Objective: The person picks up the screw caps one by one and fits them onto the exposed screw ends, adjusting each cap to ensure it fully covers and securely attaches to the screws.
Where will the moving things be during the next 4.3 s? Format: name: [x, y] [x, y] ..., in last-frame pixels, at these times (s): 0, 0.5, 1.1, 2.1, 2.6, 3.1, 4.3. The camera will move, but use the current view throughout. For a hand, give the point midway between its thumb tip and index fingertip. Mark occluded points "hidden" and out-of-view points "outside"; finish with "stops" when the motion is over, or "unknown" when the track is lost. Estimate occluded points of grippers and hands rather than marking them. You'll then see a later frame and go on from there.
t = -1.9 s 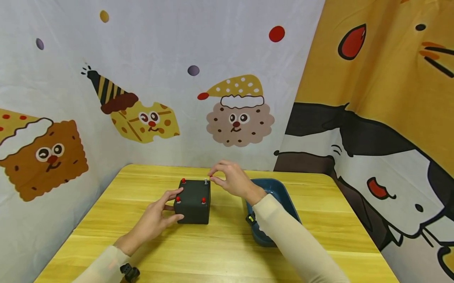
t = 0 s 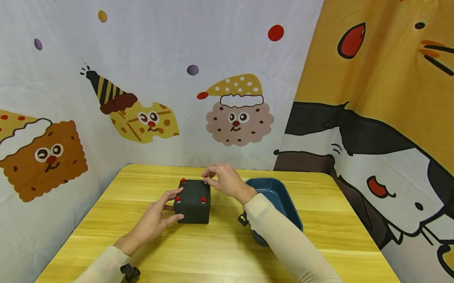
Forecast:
right hand: [203, 180] [204, 182] [204, 182] [203, 184] [204, 182] [212, 184] [239, 190]

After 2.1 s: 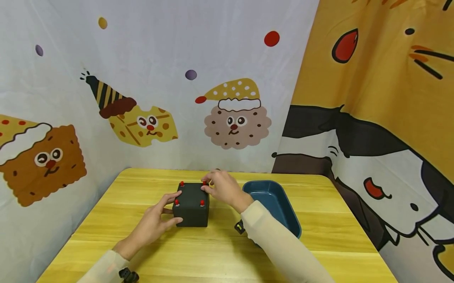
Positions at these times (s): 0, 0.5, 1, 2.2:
right hand: [202, 186] [203, 185] [210, 187] [238, 192]

